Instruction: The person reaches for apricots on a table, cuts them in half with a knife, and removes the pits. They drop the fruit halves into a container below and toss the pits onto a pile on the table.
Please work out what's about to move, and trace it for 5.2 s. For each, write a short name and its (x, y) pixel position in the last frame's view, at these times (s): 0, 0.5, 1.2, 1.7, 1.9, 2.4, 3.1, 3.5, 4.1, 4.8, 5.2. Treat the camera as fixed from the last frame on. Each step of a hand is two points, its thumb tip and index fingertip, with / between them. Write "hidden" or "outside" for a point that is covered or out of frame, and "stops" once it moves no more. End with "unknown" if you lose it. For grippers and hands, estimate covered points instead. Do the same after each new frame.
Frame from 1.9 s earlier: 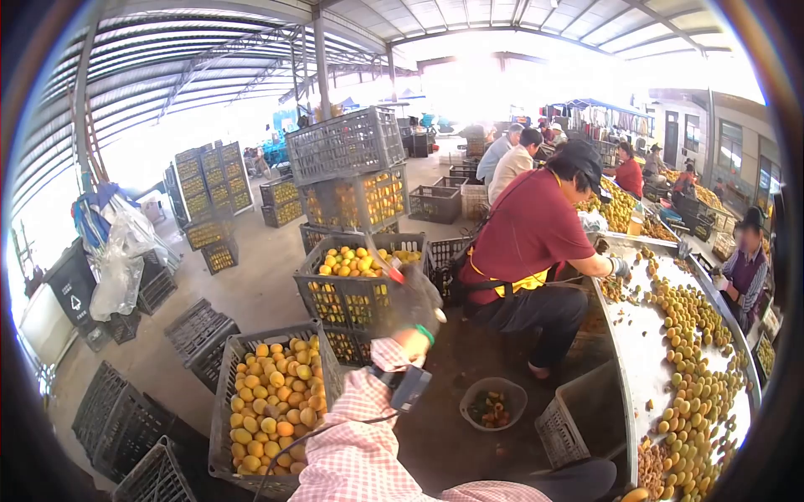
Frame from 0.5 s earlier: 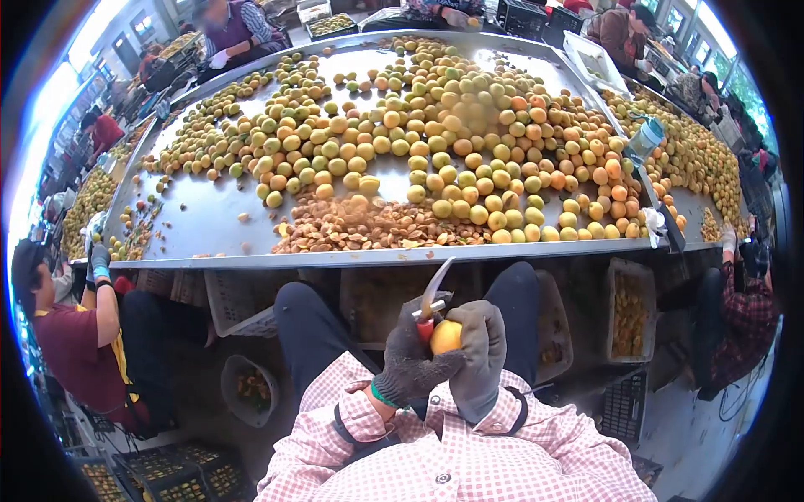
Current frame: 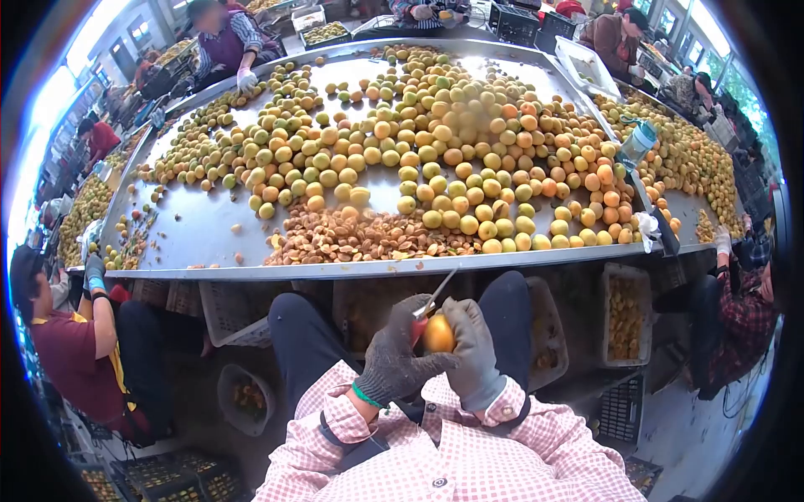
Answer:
red-handled curved knife: (426, 310) (408, 309) (398, 321) (393, 294) (408, 304) (406, 322) (399, 301) (397, 317) (411, 374) (423, 376) (430, 340)
yellow-orange apricot: (438, 335) (427, 348) (422, 353) (415, 326) (426, 323) (428, 350) (417, 329) (445, 323) (457, 362) (463, 359) (467, 327)
left hand: (454, 358)/(426, 304) (438, 355)/(430, 325) (421, 341)/(422, 323) (427, 326)/(418, 307) (439, 341)/(415, 303) (424, 337)/(430, 320) (403, 309)/(424, 328) (409, 329)/(405, 313) (411, 384)/(411, 365) (421, 384)/(426, 364) (427, 359)/(425, 344)
right hand: (450, 304)/(448, 318) (432, 341)/(435, 335) (437, 334)/(434, 335) (420, 306)/(424, 306) (431, 303)/(430, 299) (445, 334)/(435, 331) (420, 317)/(422, 315) (467, 297)/(438, 308) (432, 384)/(442, 338) (440, 378)/(447, 339) (462, 331)/(460, 310)

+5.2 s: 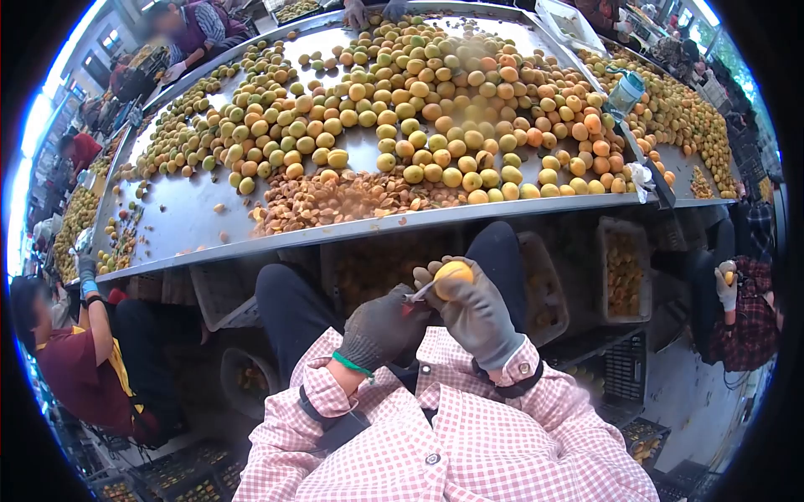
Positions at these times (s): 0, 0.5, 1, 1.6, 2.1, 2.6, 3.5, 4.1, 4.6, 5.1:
red-handled curved knife: (417, 296) (417, 293) (442, 314) (402, 280) (407, 272) (368, 235) (328, 230) (325, 258) (327, 253) (311, 273)
yellow-orange apricot: (454, 279) (452, 289) (433, 320) (428, 308) (410, 300) (428, 289) (438, 280) (410, 333) (412, 326) (407, 331)
left hand: (415, 317)/(412, 302) (446, 327)/(421, 255) (444, 344)/(446, 266) (439, 306)/(434, 267) (432, 318)/(405, 249) (380, 263)/(400, 269) (351, 239)/(339, 217) (348, 256)/(364, 238) (345, 238)/(366, 225) (333, 263)/(355, 259)
right hand: (448, 282)/(444, 261) (470, 261)/(443, 269) (419, 332)/(413, 302) (428, 287)/(429, 278) (403, 293)/(407, 277) (444, 250)/(416, 269) (431, 261)/(421, 256) (387, 329)/(387, 333) (420, 294)/(399, 300) (403, 331)/(393, 306)

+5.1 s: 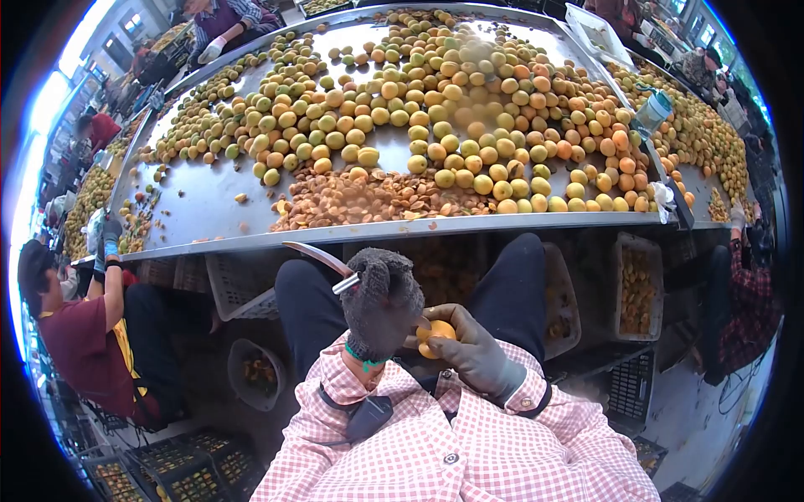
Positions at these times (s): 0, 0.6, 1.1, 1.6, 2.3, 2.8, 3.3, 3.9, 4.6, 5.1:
red-handled curved knife: (347, 276) (362, 289) (377, 277) (419, 326) (342, 258) (316, 279) (330, 271) (360, 268) (381, 263) (450, 271)
yellow-orange apricot: (436, 339) (442, 339) (435, 351) (438, 343) (442, 331) (425, 290) hidden hidden hidden hidden
yellow-orange apricot: hidden hidden hidden hidden hidden hidden hidden (540, 80) (514, 134) (474, 264)
left hand: (372, 267)/(393, 265) (403, 283)/(416, 285) (419, 280)/(432, 291) (464, 332)/(469, 333) (364, 252)/(393, 257) (333, 269)/(347, 274) (350, 263)/(360, 268) (389, 276)/(393, 278) (407, 267)/(409, 271) (457, 301)/(448, 272)
right hand: (433, 339)/(423, 312) (424, 349)/(424, 316) (416, 364)/(417, 340) (418, 379)/(417, 350) (434, 342)/(425, 309) (444, 269)/(435, 266) (433, 192)/(441, 161) (531, 78)/(546, 75) (507, 141)/(513, 119) (465, 244)/(455, 247)

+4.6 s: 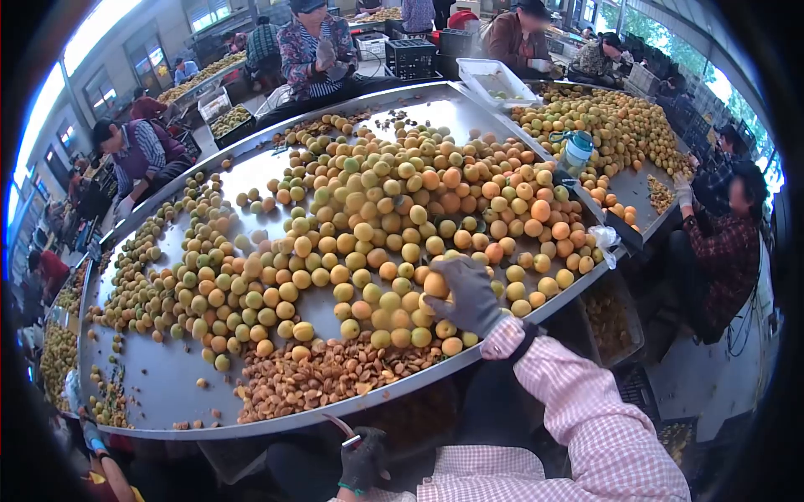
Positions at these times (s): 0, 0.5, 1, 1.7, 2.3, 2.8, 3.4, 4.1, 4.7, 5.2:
red-handled curved knife: (350, 437) (413, 439) (422, 447) (412, 455) (421, 478) (416, 460) (411, 471) (418, 477) (419, 458) (403, 445)
yellow-orange apricot: (436, 285) (431, 435) (441, 453) (441, 451) (440, 478) (433, 462) (456, 451) (449, 469) (439, 459) (440, 427)
left hand: (375, 433)/(378, 435) (427, 461)/(411, 439) (425, 463)/(413, 445) (428, 484)/(417, 461) (422, 496)/(417, 478) (433, 474)/(418, 455) (418, 482)/(412, 469) (431, 489)/(418, 471) (425, 469)/(415, 455) (411, 458)/(404, 448)
right hand: (431, 295)/(431, 270) (417, 425)/(410, 425) (421, 472)/(419, 450) (434, 471)/(423, 446) (432, 497)/(421, 475) (424, 486)/(412, 459) (446, 473)/(444, 435) (444, 489)/(436, 454) (424, 482)/(416, 446) (442, 435)/(425, 409)

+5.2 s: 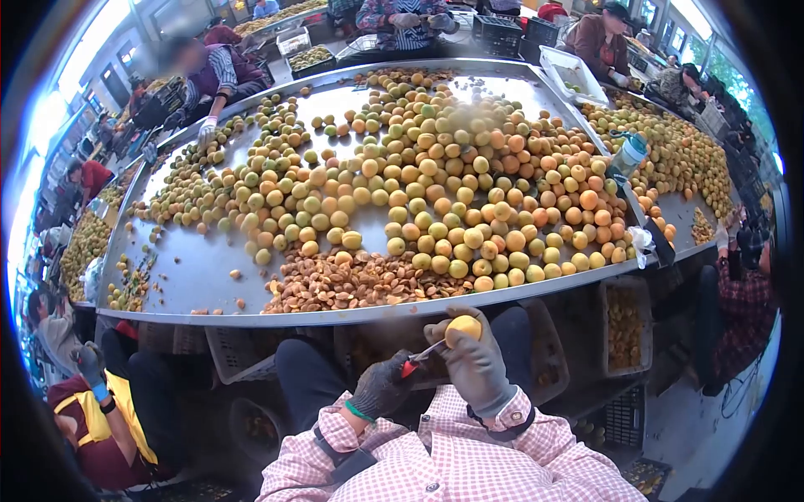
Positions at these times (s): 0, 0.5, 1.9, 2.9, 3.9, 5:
red-handled curved knife: (416, 360) (407, 364) (422, 377) (430, 362) (429, 358) (415, 344)
yellow-orange apricot: (462, 331) (457, 357) (455, 366) (464, 343) stops
left hand: (419, 376)/(415, 363) (423, 381)/(421, 370) (429, 388)/(430, 370) (428, 379)/(425, 361) (422, 371)/(419, 356) (441, 373)/(420, 339)
right hand: (463, 338)/(453, 311) (464, 373)/(456, 327) (430, 384)/(443, 348) (479, 356)/(464, 318) (457, 353)/(455, 323) (475, 329)/(459, 329)

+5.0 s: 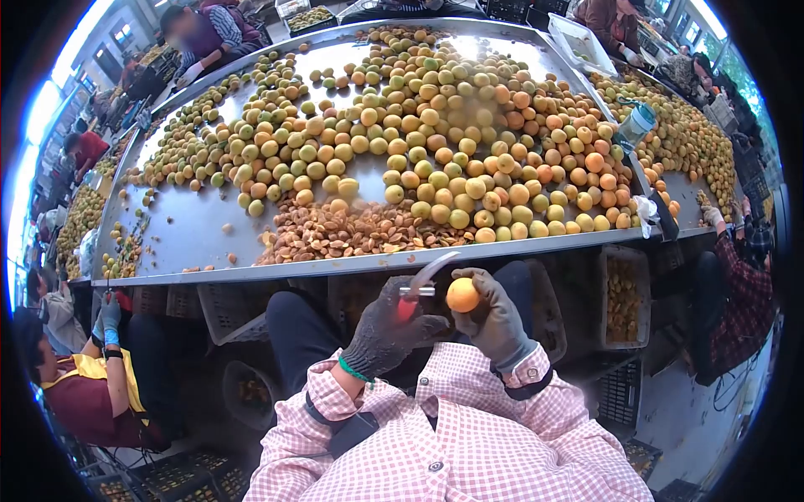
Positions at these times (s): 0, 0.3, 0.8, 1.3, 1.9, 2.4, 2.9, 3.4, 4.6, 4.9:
red-handled curved knife: (413, 291) (440, 297) (423, 280) (382, 257) (375, 268) (391, 260) (332, 274) (332, 276) (341, 290) (344, 288)
yellow-orange apricot: (462, 295) (447, 319) (433, 316) (453, 294) (421, 360) (428, 348) (426, 341) (416, 348) (420, 353) (422, 351)
left hand: (441, 324)/(419, 286) (458, 345)/(433, 272) (455, 327)/(434, 282) (404, 278)/(383, 267) (404, 296)/(415, 278) (409, 277)/(396, 244) (360, 267)/(384, 270) (353, 275)/(379, 277) (360, 290)/(382, 294) (362, 280)/(385, 289)
right hand: (477, 278)/(460, 277) (433, 324)/(441, 296) (457, 290)/(448, 298) (475, 263)/(445, 273) (415, 338)/(393, 339) (422, 328)/(408, 329) (411, 332)/(407, 326) (404, 356)/(401, 334) (399, 365)/(405, 343) (398, 356)/(410, 331)

